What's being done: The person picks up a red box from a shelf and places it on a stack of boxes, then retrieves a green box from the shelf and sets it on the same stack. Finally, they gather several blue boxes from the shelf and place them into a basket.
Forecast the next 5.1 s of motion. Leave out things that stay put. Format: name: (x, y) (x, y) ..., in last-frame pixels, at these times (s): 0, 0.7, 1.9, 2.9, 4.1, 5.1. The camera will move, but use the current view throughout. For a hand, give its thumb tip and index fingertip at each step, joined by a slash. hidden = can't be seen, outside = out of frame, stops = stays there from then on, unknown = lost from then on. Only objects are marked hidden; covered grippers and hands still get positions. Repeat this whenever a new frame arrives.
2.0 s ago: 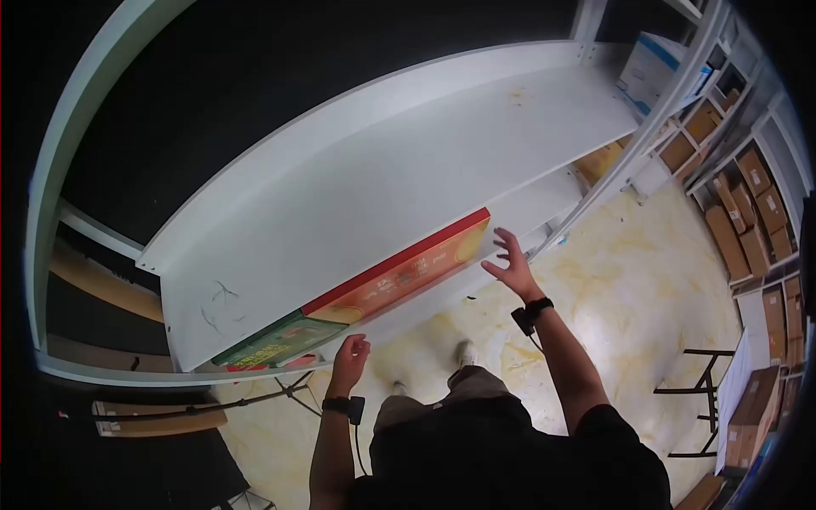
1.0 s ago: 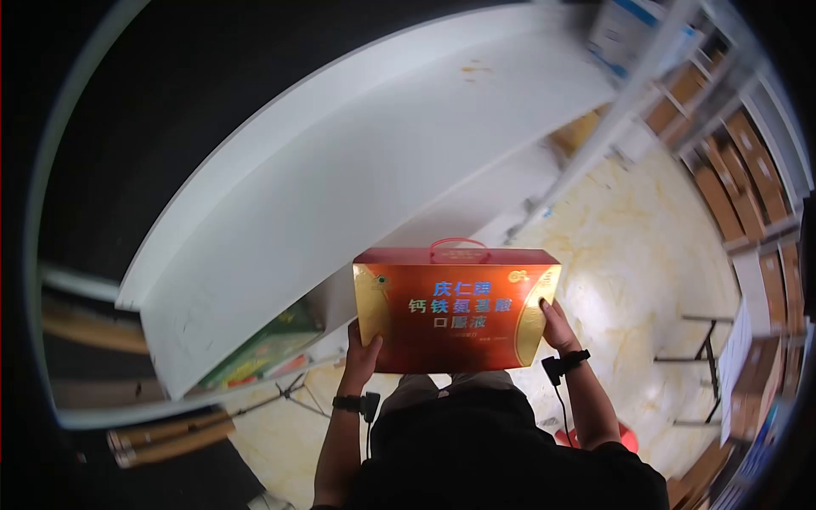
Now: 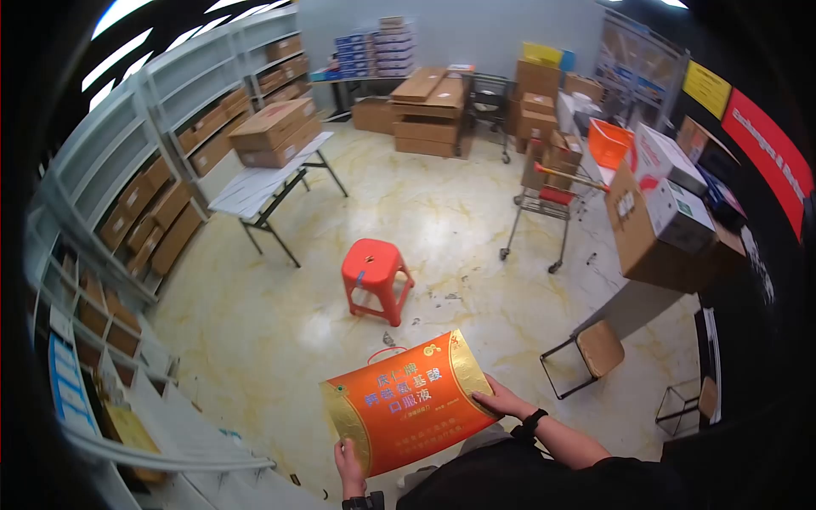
red and gold gift box: (408, 402) (618, 285) (671, 156) (676, 142) stops
left hand: (346, 441)/(352, 439) (573, 264)/(568, 257) (630, 132)/(633, 126) (640, 128)/(647, 126) (606, 182)/(610, 189) unknown
right hand: (473, 394)/(474, 373) (654, 334)/(658, 329) (671, 186)/(697, 189) (668, 149)/(688, 154) (624, 213)/(630, 223) unknown

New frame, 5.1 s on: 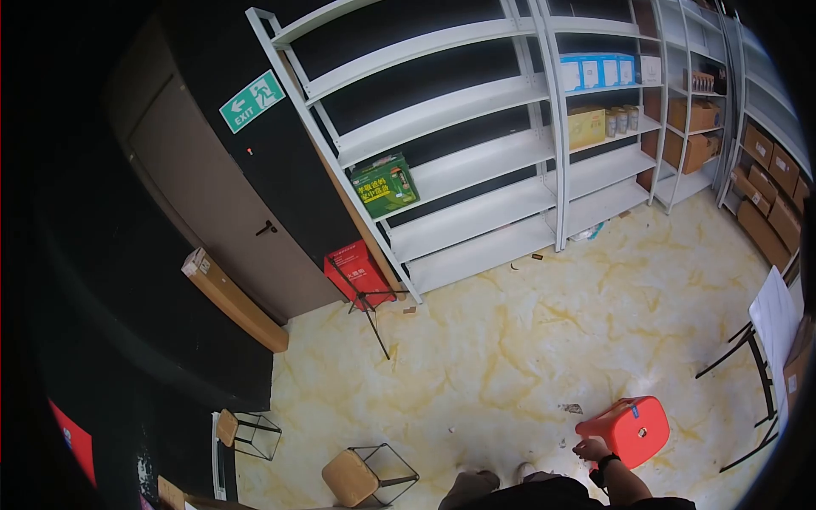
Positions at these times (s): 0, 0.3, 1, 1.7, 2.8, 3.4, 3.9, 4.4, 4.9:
green drink carton: (385, 186) (385, 186) (385, 186) (385, 186) (397, 188) (397, 210) (390, 218) (387, 206) (374, 224)

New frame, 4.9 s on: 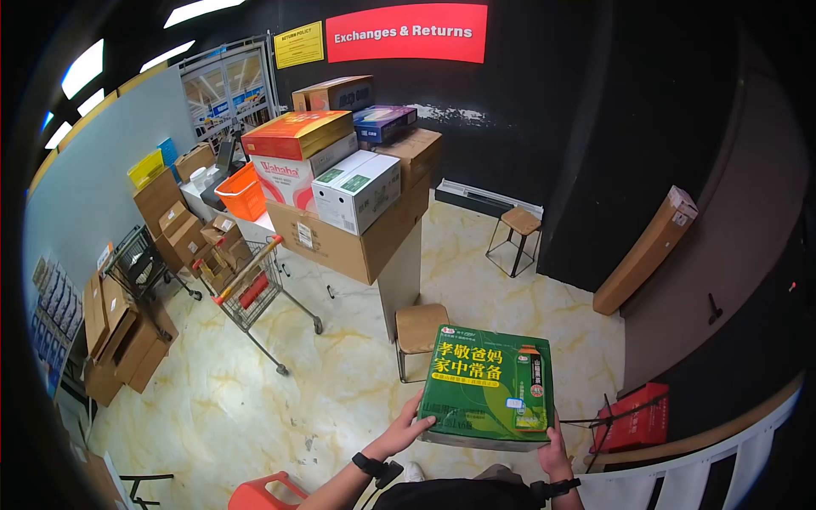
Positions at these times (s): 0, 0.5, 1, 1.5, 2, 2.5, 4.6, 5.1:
green drink carton: (488, 386) (516, 305) (528, 230) (490, 128) (436, 94) (408, 84) hidden hidden
left hand: (432, 420)/(424, 389) (492, 347)/(482, 299) (515, 269)/(491, 229) (492, 151)/(463, 117) (436, 119)/(412, 90) (399, 106)/(382, 94) unknown
right hand: (548, 430)/(546, 405) (548, 358)/(561, 321) (570, 265)/(571, 228) (528, 158)/(523, 144) (463, 113)/(455, 101) (417, 99)/(405, 88) unknown

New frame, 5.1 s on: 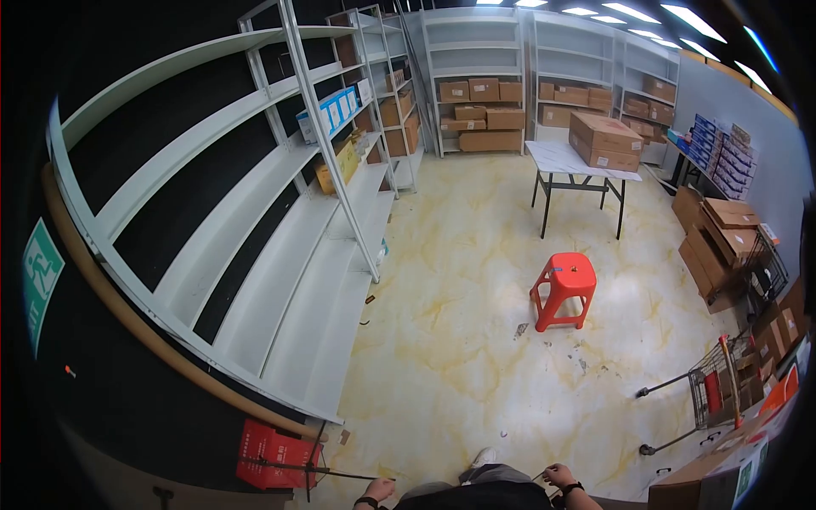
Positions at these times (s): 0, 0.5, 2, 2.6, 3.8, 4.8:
left hand: (396, 483)/(396, 488) (390, 438)/(392, 444) (393, 243)/(394, 250) (384, 193)/(382, 197) (354, 88)/(352, 82) (362, 90)/(360, 84)
right hand: (545, 470)/(545, 471) (538, 402)/(540, 404) (474, 212)/(476, 217) (462, 190)/(464, 194) (362, 101)/(360, 94) (373, 91)/(367, 87)

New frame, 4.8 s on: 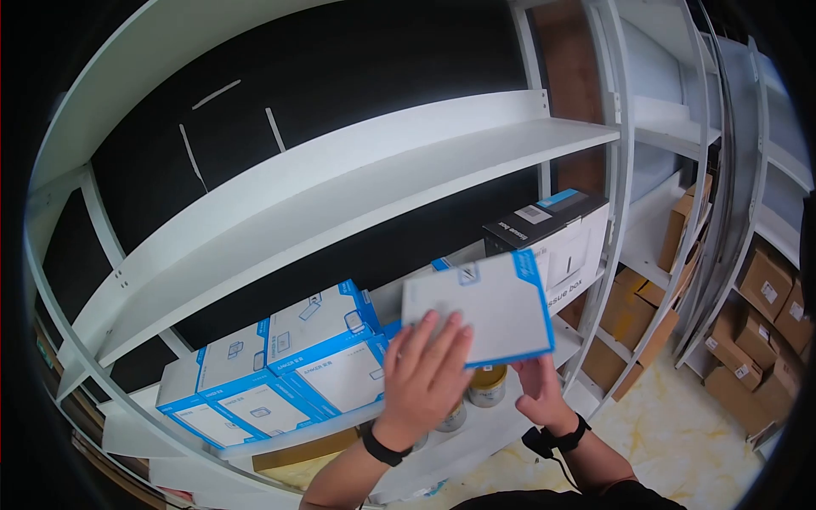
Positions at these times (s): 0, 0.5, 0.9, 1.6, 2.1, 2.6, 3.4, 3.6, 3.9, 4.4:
blue and white Anker box: (477, 310) (520, 384) (520, 370) (502, 398) (463, 408) (444, 405) (459, 416) (451, 435) outside hidden
blue and white Anker box: (437, 338) (437, 338) (432, 342) (451, 375) (436, 379) (416, 390) (451, 397) (438, 424) outside hidden
blue and white Anker box: (441, 265) (441, 265) (441, 265) (441, 265) (441, 265) (450, 309) (465, 440) (469, 466) outside hidden
left hand: (459, 363)/(462, 329) (469, 361)/(455, 327) (421, 318)/(405, 286) (449, 389)/(435, 362) (461, 424)/(403, 392) (440, 425)/(376, 403) (457, 439)/(423, 405) (439, 465)/(399, 438) outside unknown
right hand: (510, 401)/(524, 329) (552, 378)/(554, 354) (551, 362)/(549, 341) (537, 385)/(529, 359) (500, 370)/(493, 354) (462, 329)/(473, 309) (501, 447)/(540, 405) (483, 475)/(495, 435) outside unknown

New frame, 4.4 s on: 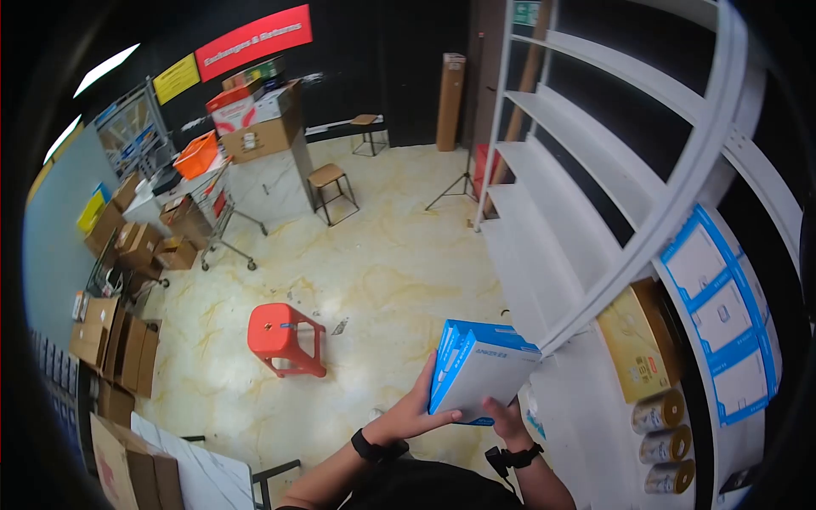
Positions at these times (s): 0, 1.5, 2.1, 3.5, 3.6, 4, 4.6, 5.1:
blue and white Anker box: (478, 344) (278, 178) (241, 163) (164, 190) (159, 191) hidden hidden hidden
blue and white Anker box: (469, 331) (276, 175) (240, 162) (163, 191) (159, 192) hidden hidden hidden
blue and white Anker box: (486, 379) (282, 189) (244, 171) (167, 191) (161, 193) (159, 187) (166, 155) (184, 149)
left hand: (458, 415)/(432, 353) (279, 201)/(266, 194) (243, 175)/(234, 178) (165, 191)/(161, 199) (159, 194)/(156, 200) (152, 190)/(154, 195) (159, 159)/(162, 159) (174, 158)/(175, 157)
right hand: (484, 401)/(485, 374) (288, 192)/(290, 189) (249, 172)/(254, 167) (171, 192)/(173, 190) (164, 193)/(168, 191) (161, 188)/(167, 187) (168, 155)/(174, 153) (182, 147)/(191, 144)

